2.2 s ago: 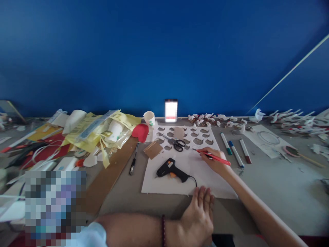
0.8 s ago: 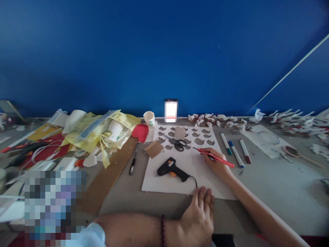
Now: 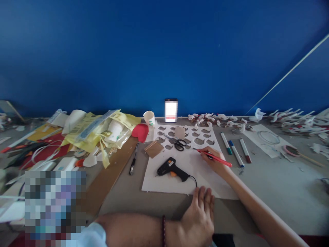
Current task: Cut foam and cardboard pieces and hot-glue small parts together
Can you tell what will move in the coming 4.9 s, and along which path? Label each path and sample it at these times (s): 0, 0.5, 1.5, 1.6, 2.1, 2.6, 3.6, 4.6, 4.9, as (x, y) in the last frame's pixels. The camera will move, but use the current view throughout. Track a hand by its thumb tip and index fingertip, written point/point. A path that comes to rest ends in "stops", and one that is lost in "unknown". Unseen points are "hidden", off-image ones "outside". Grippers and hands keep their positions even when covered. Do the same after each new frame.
red craft knife: (215, 158) (220, 157) (218, 149) (218, 149) (218, 149) (217, 150) (218, 148) (223, 148) (225, 146)
left hand: (212, 217)/(213, 198) (212, 217)/(213, 198) (214, 218)/(213, 200) (213, 218)/(214, 199) (213, 218)/(213, 199) (212, 217)/(213, 200) (222, 196)/(217, 176) stops
right hand: (202, 153)/(199, 153) (205, 154)/(203, 154) (207, 150)/(206, 149) (208, 150)/(206, 149) (207, 150)/(206, 149) (207, 150)/(205, 149) (207, 150)/(206, 150) (211, 150)/(210, 150) (215, 147)/(214, 148)

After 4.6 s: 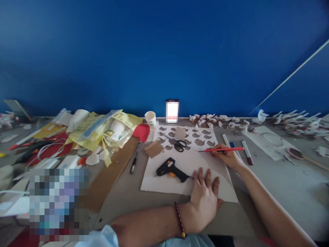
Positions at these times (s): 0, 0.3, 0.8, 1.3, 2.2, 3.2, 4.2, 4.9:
red craft knife: (224, 150) (226, 148) (219, 150) (219, 149) (219, 150) (219, 150) (224, 149) (232, 143)
right hand: (212, 151)/(211, 151) (216, 148)/(215, 149) (208, 151)/(207, 150) (208, 151)/(207, 150) (208, 151)/(207, 150) (208, 150)/(208, 150) (212, 150)/(212, 151) (221, 143)/(220, 145)

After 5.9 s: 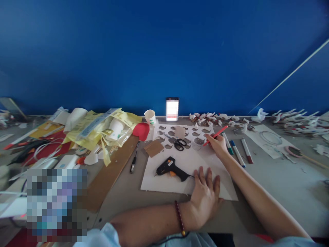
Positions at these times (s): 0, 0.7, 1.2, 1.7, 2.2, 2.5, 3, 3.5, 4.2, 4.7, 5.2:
right hand: (205, 134)/(207, 140) (204, 135)/(206, 141) (204, 135)/(207, 141) (204, 135)/(207, 141) (204, 136)/(206, 142) (205, 136)/(207, 142) (206, 136)/(208, 143) (207, 136)/(208, 143) stops

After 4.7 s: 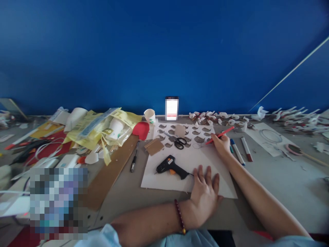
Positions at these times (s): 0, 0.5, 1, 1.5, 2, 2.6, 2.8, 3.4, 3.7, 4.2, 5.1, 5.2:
red craft knife: (220, 135) (218, 136) (217, 136) (216, 136) (219, 136) (231, 131) (233, 137) (215, 161) (211, 160) (210, 160) (206, 160) (207, 159)
right hand: (211, 134)/(212, 140) (209, 135)/(209, 141) (207, 135)/(209, 142) (206, 135)/(208, 142) (211, 135)/(210, 140) (221, 127)/(221, 136) (219, 135)/(219, 139) (211, 155)/(208, 151) (207, 155)/(206, 153) (206, 156)/(205, 154) (204, 155)/(203, 157) (204, 155)/(203, 156)

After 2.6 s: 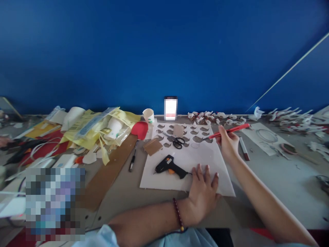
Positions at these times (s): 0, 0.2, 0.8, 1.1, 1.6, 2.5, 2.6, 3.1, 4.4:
red craft knife: (229, 131) (230, 137) (212, 160) (209, 160) (208, 160) (204, 159) (205, 158) (203, 158) (202, 164)
left hand: (221, 193)/(216, 173) (221, 194)/(211, 173) (217, 193)/(210, 173) (216, 194)/(211, 176) (216, 194)/(211, 177) (217, 197)/(214, 179) (216, 196)/(214, 179) (217, 196)/(216, 178) (214, 193)/(217, 178)
right hand: (219, 126)/(219, 135) (217, 135)/(217, 139) (208, 154)/(206, 151) (205, 155)/(204, 152) (204, 155)/(203, 153) (202, 154)/(201, 156) (202, 154)/(201, 156) (201, 154)/(201, 157) (199, 160)/(199, 162)

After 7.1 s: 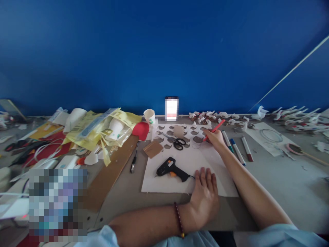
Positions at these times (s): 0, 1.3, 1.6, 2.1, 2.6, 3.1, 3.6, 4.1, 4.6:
red craft knife: (214, 130) (213, 129) (215, 129) (225, 128) (216, 131) (216, 132) (213, 131) (216, 130) (225, 129)
right hand: (203, 130)/(205, 134) (204, 132)/(205, 136) (204, 131)/(206, 135) (213, 128)/(216, 132) (206, 132)/(208, 135) (205, 132)/(207, 135) (204, 133)/(206, 136) (206, 132)/(208, 136) (212, 125)/(214, 132)

